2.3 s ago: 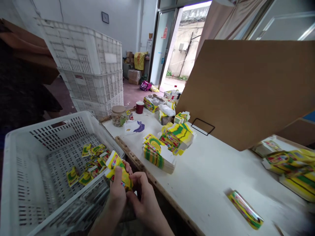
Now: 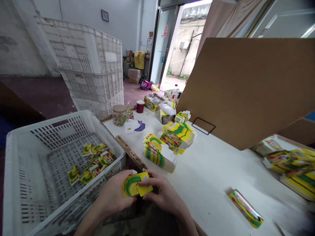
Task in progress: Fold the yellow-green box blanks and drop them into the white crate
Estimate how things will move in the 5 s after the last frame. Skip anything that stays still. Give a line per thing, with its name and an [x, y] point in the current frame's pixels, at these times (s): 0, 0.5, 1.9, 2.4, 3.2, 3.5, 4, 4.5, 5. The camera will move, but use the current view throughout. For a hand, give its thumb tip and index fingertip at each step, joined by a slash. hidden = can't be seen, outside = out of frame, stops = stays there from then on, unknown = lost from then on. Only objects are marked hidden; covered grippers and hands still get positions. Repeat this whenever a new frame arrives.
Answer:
yellow-green paper box: [137, 184] [108, 160] hidden hidden hidden hidden hidden hidden hidden
yellow-green paper box: [158, 146] [155, 143] [121, 171] [131, 176] [139, 179] [138, 182] [134, 180] [137, 176] [69, 178]
left hand: [133, 195]/[136, 174] [121, 165]/[104, 153] [115, 165]/[121, 162] [127, 183]/[119, 153] [139, 186]/[137, 171] [136, 194]/[136, 173] [132, 189]/[132, 171] [139, 186]/[135, 169] [108, 164]/[91, 154]
right hand: [141, 195]/[137, 184] [158, 150]/[160, 148] [124, 189]/[132, 177] [143, 178]/[137, 177] [144, 171]/[140, 165] [138, 183]/[138, 166] [141, 186]/[138, 167] [140, 183]/[139, 165] [157, 149]/[161, 148]

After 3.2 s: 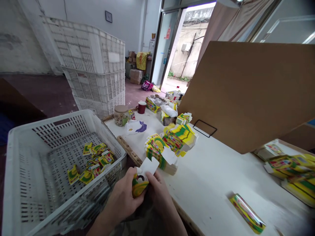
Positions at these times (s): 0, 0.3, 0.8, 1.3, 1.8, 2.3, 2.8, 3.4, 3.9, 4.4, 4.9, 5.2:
yellow-green paper box: [142, 180] [140, 183] [136, 181] [139, 177] [72, 177] stops
yellow-green paper box: [159, 146] [159, 146] [159, 146] [159, 146] [156, 145] [156, 146] [124, 172] [135, 180] [145, 181] [137, 183] [139, 183] [140, 175]
left hand: [141, 187]/[139, 173] [137, 195]/[138, 174] [134, 190]/[134, 172] [141, 188]/[137, 170] [110, 164]/[94, 154] [133, 177]/[129, 160] [117, 168]/[124, 164] [136, 197]/[137, 170] [144, 193]/[138, 170] [139, 191]/[139, 170] [134, 193]/[136, 172] [135, 182]/[133, 167]
right hand: [146, 172]/[143, 166] [140, 184]/[140, 167] [143, 188]/[140, 168] [142, 184]/[141, 167] [160, 150]/[163, 150] [157, 158]/[160, 155] [129, 186]/[135, 178] [138, 187]/[132, 185] [146, 174]/[140, 172] [139, 190]/[135, 171] [147, 190]/[140, 181] [146, 180]/[148, 161]

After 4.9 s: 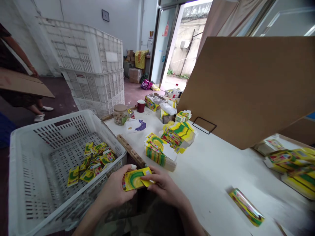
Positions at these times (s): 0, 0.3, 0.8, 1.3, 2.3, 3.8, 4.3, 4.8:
yellow-green paper box: [137, 179] [138, 172] hidden hidden hidden hidden hidden hidden
yellow-green paper box: [159, 145] [159, 145] [157, 141] [121, 171] [141, 171] [140, 176] [137, 176] [125, 160]
left hand: [134, 189]/[136, 170] [135, 179]/[132, 164] [130, 173]/[123, 161] [119, 160]/[124, 165] [141, 185]/[133, 162] [140, 184]/[140, 169] [136, 185]/[134, 169] [127, 167]/[115, 155]
right hand: [146, 186]/[139, 178] [145, 176]/[146, 158] [161, 148]/[163, 148] [122, 197]/[132, 180] [153, 170]/[151, 165] [142, 179]/[141, 163] [146, 180]/[141, 169] [153, 161]/[155, 151]

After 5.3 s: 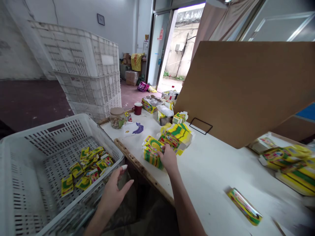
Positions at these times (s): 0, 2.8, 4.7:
yellow-green paper box: [155, 146] [145, 186] hidden
right hand: [160, 151]/[162, 149] [145, 183]/[136, 176] [161, 152]/[163, 150]

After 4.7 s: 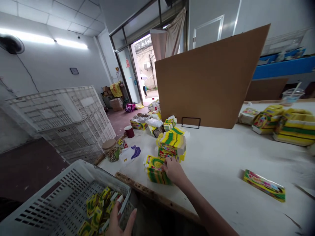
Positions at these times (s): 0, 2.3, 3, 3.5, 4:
yellow-green paper box: [157, 164] [130, 207] [144, 205] [147, 208] [139, 212]
right hand: [163, 167]/[165, 164] [141, 213]/[142, 208] [151, 203]/[151, 197] [151, 201]/[146, 191] [148, 223]/[136, 207]

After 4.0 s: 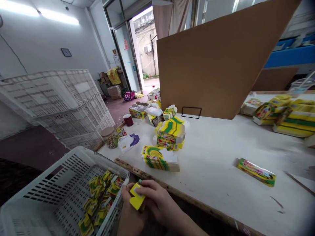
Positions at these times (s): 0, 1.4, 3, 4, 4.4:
yellow-green paper box: [137, 195] [147, 189] hidden hidden hidden
yellow-green paper box: [158, 155] [158, 155] [121, 202] [146, 190] [145, 189]
right hand: [146, 204]/[135, 190] [150, 198]/[147, 188] [132, 232]/[136, 205] [154, 179]/[156, 195] [155, 190]/[152, 192]

